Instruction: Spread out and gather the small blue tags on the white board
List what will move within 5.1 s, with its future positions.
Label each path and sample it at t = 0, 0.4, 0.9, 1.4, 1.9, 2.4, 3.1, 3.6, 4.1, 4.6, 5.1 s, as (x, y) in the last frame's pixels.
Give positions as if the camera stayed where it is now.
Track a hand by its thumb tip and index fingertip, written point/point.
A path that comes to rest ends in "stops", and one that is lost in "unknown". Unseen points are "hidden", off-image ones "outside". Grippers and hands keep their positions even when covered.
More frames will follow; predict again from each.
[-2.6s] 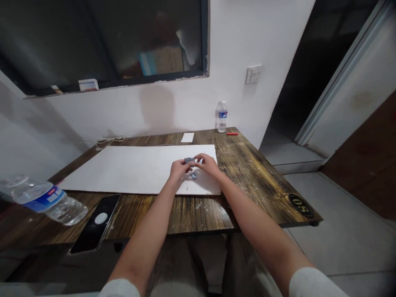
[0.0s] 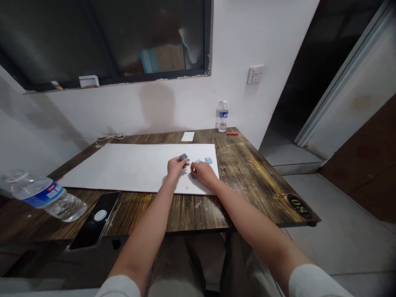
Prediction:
stack of small blue tags: (183, 157) (190, 160) (190, 158) (187, 158) (188, 159) (183, 157) (184, 157) (190, 159) (190, 160) (191, 162) (186, 158)
left hand: (189, 159)/(188, 158) (196, 163)/(193, 163) (195, 160)/(193, 160) (193, 159)/(190, 159) (196, 162)/(192, 161) (190, 158)/(186, 159) (191, 159)/(187, 160) (197, 162)/(193, 161) (197, 162)/(193, 161) (193, 165)/(194, 163) (192, 159)/(189, 160)
right hand: (193, 171)/(192, 171) (193, 162)/(195, 160) (196, 158)/(199, 161) (197, 163)/(197, 167) (197, 161)/(196, 162) (195, 171)/(195, 171) (196, 172)/(196, 171) (196, 163)/(194, 158) (199, 158)/(197, 157) (199, 163)/(198, 163) (199, 171)/(197, 170)

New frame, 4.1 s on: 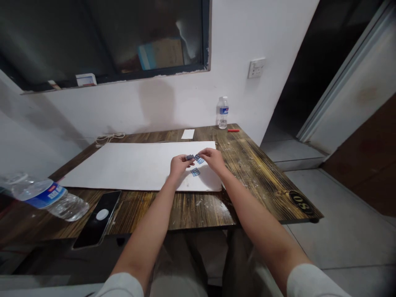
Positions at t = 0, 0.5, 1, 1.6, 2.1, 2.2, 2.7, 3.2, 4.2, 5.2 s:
small pile of blue tags: (195, 172) (195, 172) (195, 172) (195, 172) (195, 172) (195, 172) (195, 172) (194, 170) (192, 166) (195, 160)
left hand: (197, 159)/(193, 159) (194, 163)/(194, 161) (192, 157)/(189, 158) (193, 160)/(190, 160) (198, 163)/(197, 163) (195, 161)/(196, 161) (189, 158)/(190, 157) (189, 157)/(189, 159) unknown
right hand: (199, 155)/(197, 155) (199, 161)/(198, 161) (199, 169)/(198, 168) (196, 168)/(197, 166) (199, 159)/(201, 159) (200, 158)/(202, 156) (195, 172)/(197, 166) (193, 173)/(191, 171) (192, 167)/(194, 164) (194, 159)/(196, 159)

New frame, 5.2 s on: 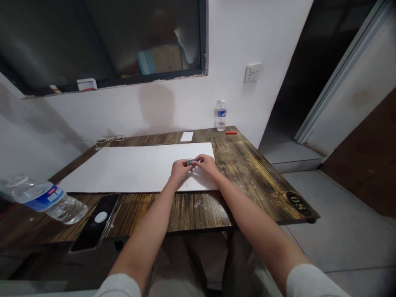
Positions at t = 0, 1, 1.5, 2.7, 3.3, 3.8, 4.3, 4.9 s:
stack of small blue tags: (189, 162) (187, 158) (187, 159) (190, 157) (188, 158) (189, 157) (181, 158) (176, 165)
small pile of blue tags: (194, 162) (195, 158) (194, 157) (195, 156) (194, 155) (197, 155) (194, 169) (194, 175)
left hand: (196, 165)/(194, 165) (195, 161)/(191, 160) (194, 162)/(191, 162) (194, 158)/(195, 159) (194, 158)/(192, 160) (193, 157)/(193, 158) (186, 158)/(183, 160) (178, 165)/(172, 162)
right hand: (192, 161)/(194, 161) (195, 157)/(198, 157) (194, 157)/(197, 157) (195, 154)/(196, 157) (193, 155)/(193, 157) (196, 152)/(196, 154) (193, 170)/(194, 169) (194, 179)/(191, 175)

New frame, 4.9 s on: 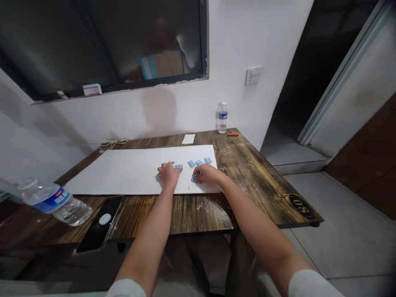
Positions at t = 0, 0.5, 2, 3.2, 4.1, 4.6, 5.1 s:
left hand: (180, 168)/(174, 164) (192, 169)/(193, 164) (193, 169)/(197, 167) (187, 164)/(190, 164) stops
right hand: (196, 181)/(193, 177) (207, 164)/(207, 155) (206, 163)/(205, 163) (207, 160)/(208, 157) (210, 162)/(215, 160) stops

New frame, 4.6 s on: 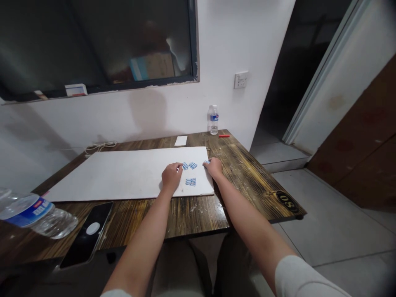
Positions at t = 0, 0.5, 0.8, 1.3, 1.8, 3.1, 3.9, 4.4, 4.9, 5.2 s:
stack of small blue tags: hidden hidden hidden hidden hidden (177, 161) (182, 162) (187, 164) (181, 162) (181, 162)
small pile of blue tags: (191, 181) (191, 181) (191, 181) (191, 181) (191, 181) (189, 181) (188, 166) (188, 165) hidden hidden
left hand: (181, 167)/(183, 166) (181, 167)/(184, 166) (181, 167)/(184, 167) (181, 167)/(184, 166) (184, 167)/(186, 165) (178, 162)/(175, 162) (184, 164)/(181, 165) (191, 166)/(187, 167) (183, 162)/(180, 164) (183, 162)/(180, 164)
right hand: (204, 164)/(208, 161) (203, 162)/(209, 161) (204, 163)/(209, 162) (204, 163)/(209, 160) (200, 158)/(205, 162) (192, 185)/(191, 183) (192, 166)/(188, 165) (189, 165)/(191, 165) (196, 182)/(192, 176) (196, 183)/(194, 177)

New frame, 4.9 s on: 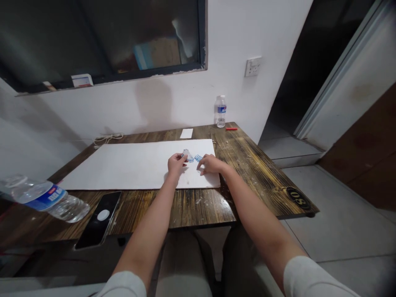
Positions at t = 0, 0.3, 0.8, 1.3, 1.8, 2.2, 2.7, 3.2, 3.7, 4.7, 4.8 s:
stack of small blue tags: (186, 154) (186, 154) (186, 154) (187, 154) (188, 156) (196, 159) (183, 153) (178, 154) stops
small bunch of blue tags: (198, 158) (198, 158) (198, 158) (198, 158) (198, 158) (198, 158) (198, 158) (198, 160) (198, 162) (209, 158) (210, 157)
left hand: (188, 154)/(185, 156) (189, 154)/(185, 156) (188, 155)/(185, 156) (189, 155)/(185, 156) (192, 157)/(187, 157) (199, 161)/(195, 162) (183, 152)/(182, 153) (178, 151)/(178, 153) (178, 154)/(178, 154) stops
right hand: (201, 175)/(197, 168) (201, 175)/(198, 170) (201, 172)/(198, 168) (203, 176)/(201, 171) (197, 171)/(197, 165) (195, 162)/(200, 156) (200, 160)/(197, 152) (199, 162)/(196, 160) (199, 164)/(195, 163) (207, 158)/(214, 153) (209, 158)/(215, 153)

